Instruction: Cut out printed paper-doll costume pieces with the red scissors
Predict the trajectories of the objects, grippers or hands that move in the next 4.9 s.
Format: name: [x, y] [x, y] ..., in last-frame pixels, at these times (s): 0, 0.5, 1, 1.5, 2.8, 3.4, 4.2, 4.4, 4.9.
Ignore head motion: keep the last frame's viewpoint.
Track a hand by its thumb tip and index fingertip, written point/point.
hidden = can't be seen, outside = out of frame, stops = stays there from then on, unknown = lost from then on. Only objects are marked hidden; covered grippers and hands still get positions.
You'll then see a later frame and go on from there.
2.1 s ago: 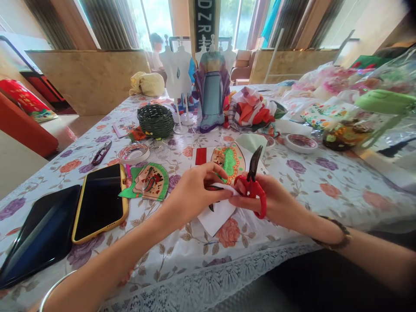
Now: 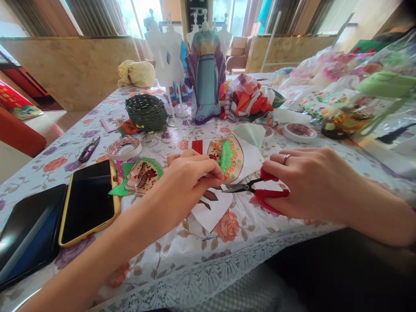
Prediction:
red-handled scissors: [257, 188] [257, 187] [260, 188] [260, 188] [262, 189] [262, 192] [260, 196] stops
right hand: [259, 188]/[272, 180] [262, 187]/[280, 185] [262, 188]/[285, 186] [261, 188]/[283, 184] [266, 187]/[287, 186] [267, 191]/[281, 190] [257, 200]/[279, 199] stops

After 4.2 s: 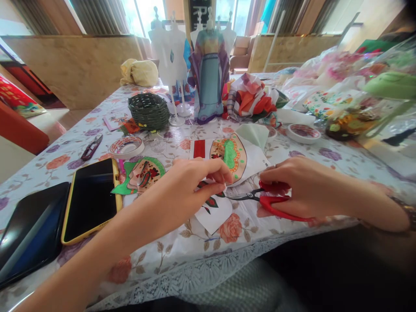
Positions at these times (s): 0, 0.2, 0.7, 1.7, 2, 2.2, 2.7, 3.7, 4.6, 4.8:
right hand: [260, 201]/[284, 201] [260, 202]/[283, 201] [258, 202]/[282, 199] [263, 204]/[285, 203] [265, 202]/[285, 203] [265, 202]/[286, 204] [262, 203]/[288, 204] [260, 210]/[290, 207] [263, 200]/[285, 201] [266, 197]/[285, 201]

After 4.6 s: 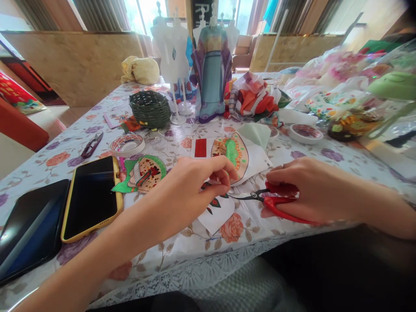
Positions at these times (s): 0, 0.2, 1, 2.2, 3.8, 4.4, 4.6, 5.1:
red-handled scissors: [268, 197] [267, 195] [268, 197] [260, 201] [249, 218] [266, 215] [266, 214] [267, 212]
white paper piece with dark red printed strips: [215, 210] [216, 209] [215, 209] [216, 211] [219, 197] [237, 195] [240, 194] [241, 194]
left hand: [221, 185]/[234, 186] [221, 185]/[234, 187] [222, 186]/[233, 186] [228, 184]/[237, 186] [212, 177]/[210, 203] [225, 168]/[227, 200] [224, 170]/[231, 196] [225, 176]/[237, 192]
right hand: [265, 200]/[287, 202] [268, 197]/[287, 201] [265, 202]/[291, 205] [248, 212]/[266, 203] [228, 227]/[243, 240] [256, 222]/[257, 239] [254, 216]/[254, 240] [257, 212]/[261, 236]

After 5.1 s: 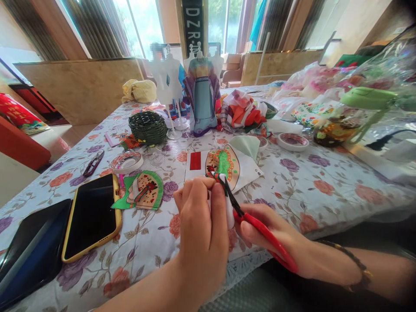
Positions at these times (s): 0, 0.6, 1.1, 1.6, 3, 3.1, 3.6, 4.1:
red-handled scissors: [250, 222] [250, 223] [253, 224] [254, 226] [252, 225] [252, 225] [252, 227] [254, 229]
left hand: [213, 191]/[224, 205] [215, 192]/[224, 205] [215, 191]/[226, 204] [216, 192]/[227, 205] [215, 189]/[222, 216] [213, 189]/[220, 216] [215, 187]/[220, 214] [211, 182]/[215, 209]
right hand: [237, 222]/[248, 245] [241, 224]/[244, 249] [244, 226]/[245, 250] [252, 229]/[257, 248] [247, 227]/[252, 250] [247, 228]/[247, 251] [251, 232]/[250, 252] [249, 238]/[246, 256]

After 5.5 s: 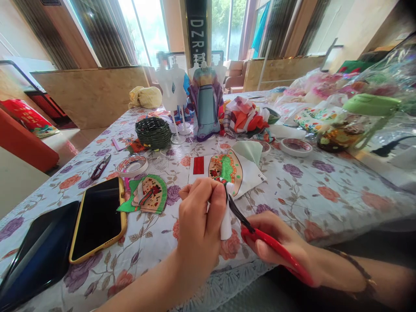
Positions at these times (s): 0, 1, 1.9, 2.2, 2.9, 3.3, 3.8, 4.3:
right hand: [251, 247]/[256, 260] [254, 246]/[253, 266] [254, 246]/[250, 263] [251, 245]/[256, 265] [251, 243]/[259, 261] [253, 254]/[265, 263] [249, 242]/[247, 263] [249, 242]/[247, 262]

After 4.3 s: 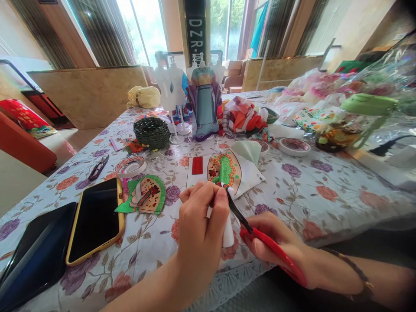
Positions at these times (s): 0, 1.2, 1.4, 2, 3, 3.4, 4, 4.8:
red-handled scissors: [255, 235] [258, 236] [258, 236] [257, 236] [256, 191] [247, 173] [225, 163] [200, 161]
white paper piece with dark red printed strips: [228, 223] [231, 224] [231, 224] [232, 224] [226, 206] [229, 204] [215, 192] [214, 194]
left hand: [217, 190]/[217, 219] [218, 194]/[221, 220] [218, 194]/[223, 218] [219, 194]/[224, 217] [226, 184]/[227, 203] [235, 196]/[233, 215] [234, 213]/[242, 227] [227, 201]/[234, 211]
right hand: [247, 243]/[245, 262] [253, 244]/[251, 264] [255, 245]/[252, 265] [255, 246]/[250, 264] [229, 207]/[243, 204] [231, 186]/[239, 181] [216, 168]/[223, 166] [202, 172]/[200, 167]

